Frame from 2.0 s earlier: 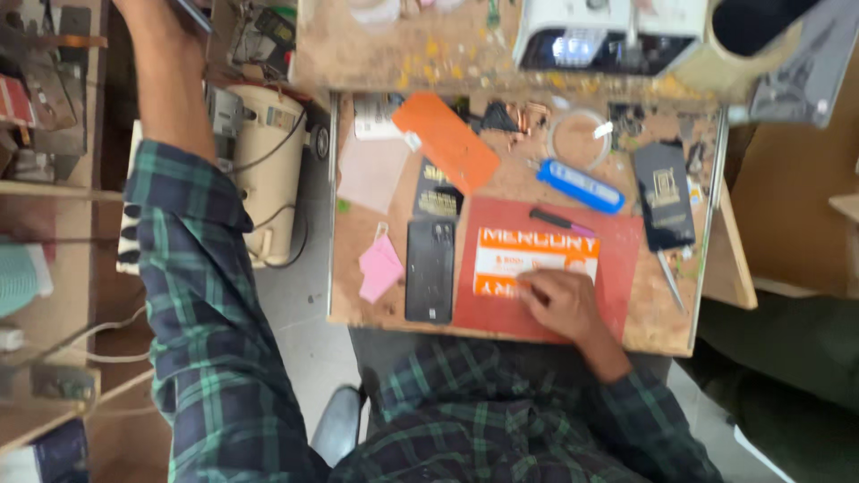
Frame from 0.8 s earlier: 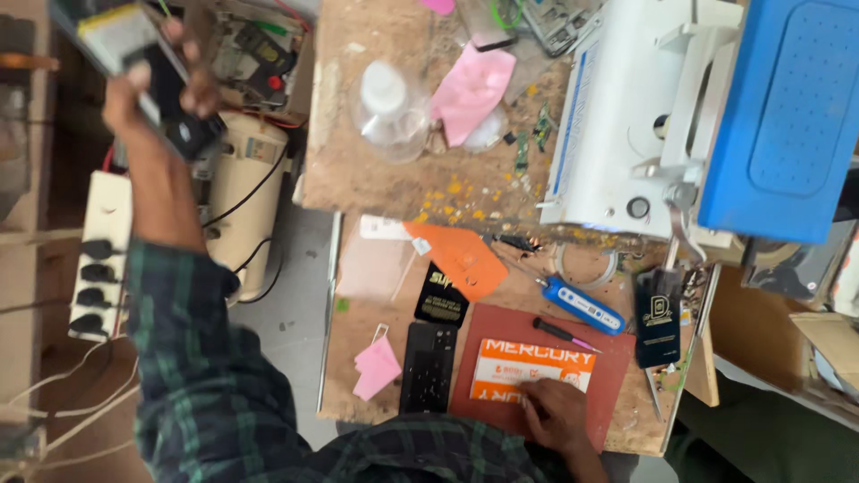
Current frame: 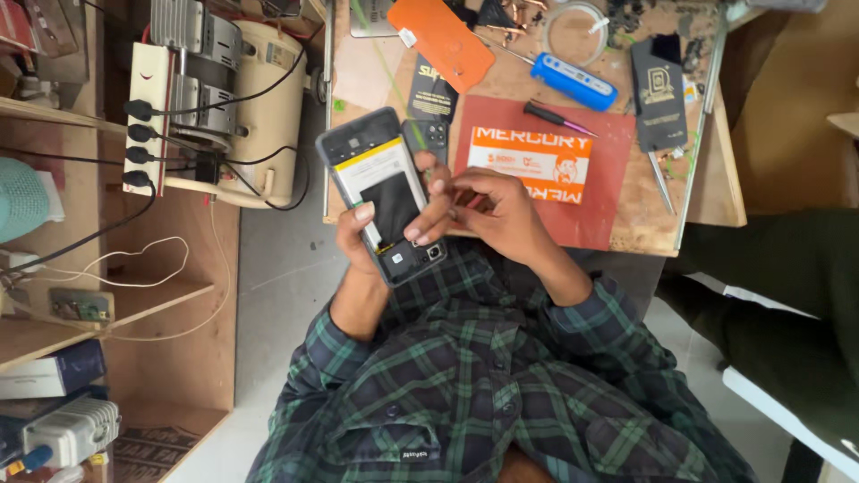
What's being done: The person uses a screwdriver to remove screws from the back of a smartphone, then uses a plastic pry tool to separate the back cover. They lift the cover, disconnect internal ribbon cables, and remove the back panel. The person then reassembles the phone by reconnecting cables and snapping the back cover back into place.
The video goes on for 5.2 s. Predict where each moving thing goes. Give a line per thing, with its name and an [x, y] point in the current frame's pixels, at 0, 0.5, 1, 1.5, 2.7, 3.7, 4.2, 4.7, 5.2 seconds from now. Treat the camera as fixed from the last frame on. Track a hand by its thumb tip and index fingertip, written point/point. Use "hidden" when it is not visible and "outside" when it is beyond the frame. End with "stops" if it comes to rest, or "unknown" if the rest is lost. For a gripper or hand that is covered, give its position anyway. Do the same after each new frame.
black smartphone with exposed battery: [381, 196] [364, 191] [362, 180] [403, 179] [404, 178] [417, 166] [421, 176] [425, 184] [427, 183]
green cord with ejector pin: [400, 94] [361, 90] [468, 226] [480, 171] [423, 126] [468, 103] [450, 101] [576, 96] [560, 80]
left hand: [362, 213]/[429, 164] [351, 196]/[394, 139] [362, 176]/[391, 133] [429, 170]/[403, 161] [439, 165]/[406, 164] [451, 167]/[412, 158] [454, 176]/[420, 154] [455, 192]/[429, 165] [459, 194]/[424, 163]
right hand: [450, 210]/[442, 188] [444, 223]/[435, 220] [471, 237]/[468, 238] [478, 209]/[479, 200] [456, 216]/[468, 212] [492, 171]/[492, 159] [488, 170]/[481, 156] [600, 134]/[604, 129] [593, 139]/[589, 132]

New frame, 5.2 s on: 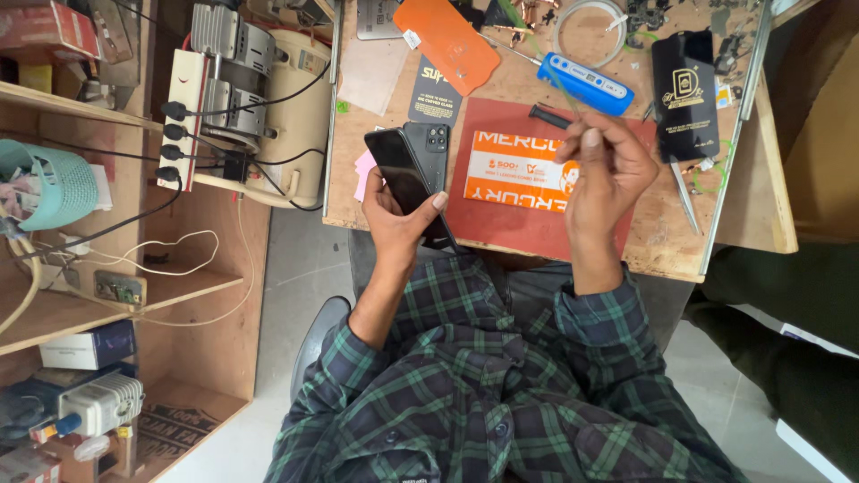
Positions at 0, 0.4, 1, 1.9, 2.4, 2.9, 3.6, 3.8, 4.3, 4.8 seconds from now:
black smartphone with exposed battery: [409, 186] [395, 166] [411, 136] [436, 120] [444, 123] [446, 117] [447, 120] [451, 123] [417, 122] [333, 196]
small SIM card tray: hidden hidden hidden hidden hidden hidden [489, 178] [494, 180] [498, 171] [434, 181]
left hand: [443, 197]/[406, 164] [441, 173]/[386, 158] [460, 145]/[404, 135] [482, 132]/[421, 109] [489, 132]/[429, 112] [489, 127]/[431, 108] [489, 128]/[428, 110] [490, 131]/[432, 112] [451, 124]/[412, 110] [350, 199]/[328, 178]
right hand: [585, 134]/[581, 126] [483, 191]/[476, 178] [479, 183]/[474, 174] [486, 177]/[490, 176] [495, 175]/[488, 168] [497, 171]/[491, 160] [491, 180]/[492, 167] [491, 178]/[491, 167] [503, 170]/[505, 162] [432, 183]/[437, 175]

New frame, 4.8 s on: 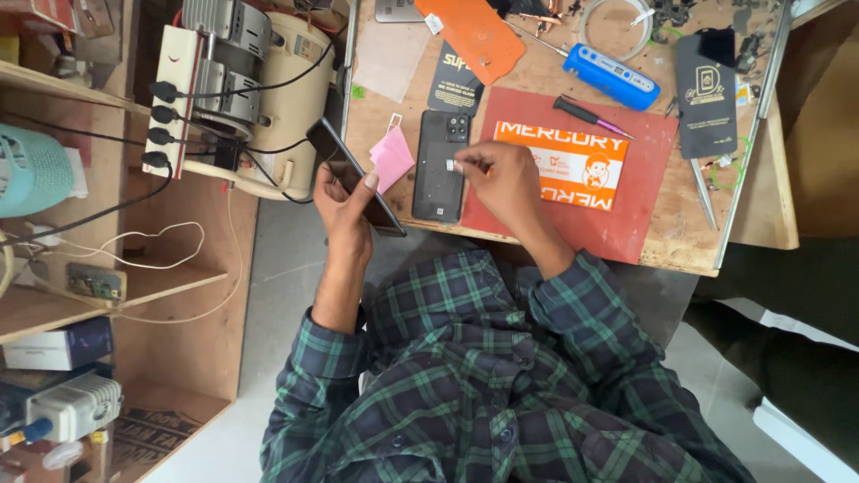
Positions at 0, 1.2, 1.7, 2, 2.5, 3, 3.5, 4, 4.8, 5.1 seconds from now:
black smartphone with exposed battery: [356, 176] [414, 164] [532, 113] [536, 140] [533, 142] [534, 143] [538, 144] [544, 150] [563, 159] [569, 170]
small SIM card tray: [455, 165] hidden [427, 156] stops
left hand: [374, 179]/[350, 158] [444, 173]/[415, 138] [551, 113]/[532, 96] [559, 146]/[539, 121] [564, 156]/[539, 126] [565, 157]/[541, 125] [567, 161]/[541, 124] [563, 163]/[544, 121] [578, 192]/[551, 120] [578, 210]/[563, 130]
right hand: [456, 165]/[460, 158] [558, 145]/[558, 133] [579, 191]/[584, 169] [571, 190]/[567, 172] [560, 215]/[561, 190] [559, 212]/[558, 190] [560, 207]/[560, 192] [568, 162]/[577, 137] [612, 141]/[611, 134] [623, 167]/[624, 170]

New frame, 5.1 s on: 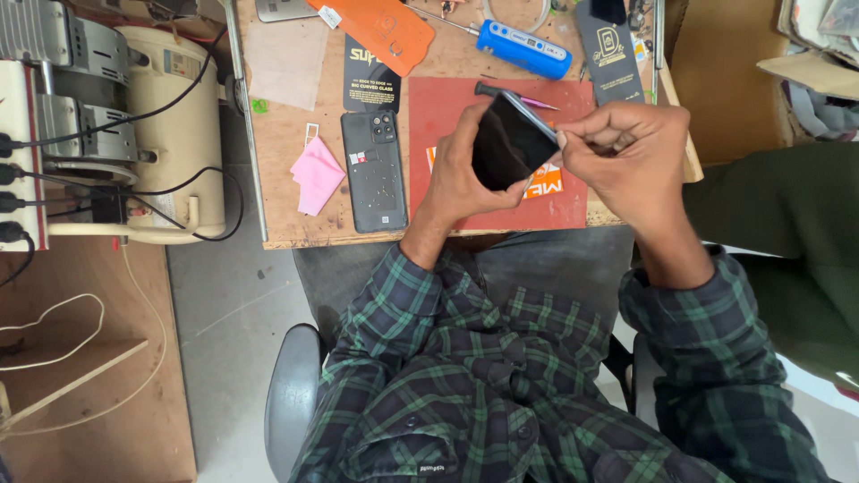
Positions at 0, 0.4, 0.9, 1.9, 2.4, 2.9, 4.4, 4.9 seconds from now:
black smartphone with exposed battery: [511, 144] [536, 162] [532, 164] [514, 157] [516, 160] [529, 164] [529, 170] [535, 172]
left hand: [526, 181]/[499, 105] [529, 191]/[523, 126] [512, 170]/[519, 110] [526, 170]/[487, 110] [524, 174]/[491, 113] [524, 176]/[494, 114] [524, 177]/[499, 111] [523, 172]/[499, 129]
right hand: [565, 130]/[566, 132] [560, 125]/[551, 107] [578, 183]/[570, 165] [537, 167]/[543, 157] [506, 138]/[514, 129] [526, 133]/[524, 124] [492, 116]/[505, 112] [551, 195]/[533, 140]

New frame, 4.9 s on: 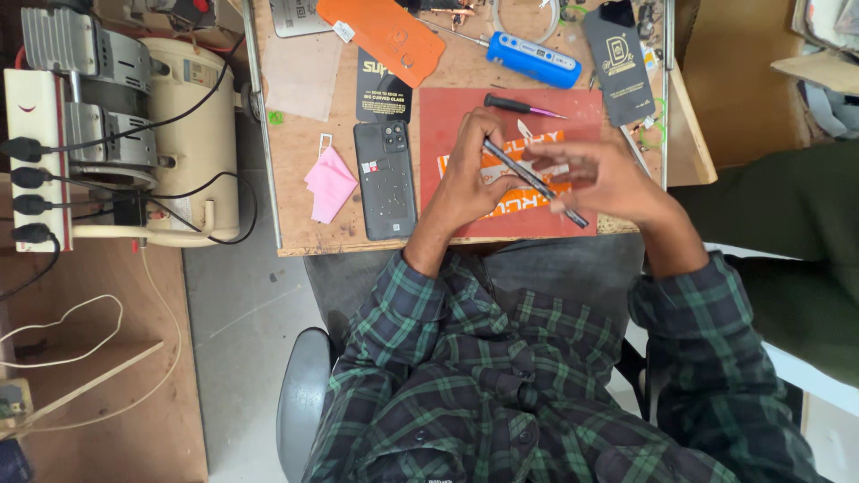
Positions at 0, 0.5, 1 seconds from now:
black smartphone with exposed battery: [534, 182] [523, 132] [499, 142]
left hand: [523, 183]/[498, 142] [496, 144]/[479, 78] [446, 130]/[467, 87]
right hand: [550, 205]/[532, 151] [528, 185]/[539, 128] [502, 193]/[530, 135]

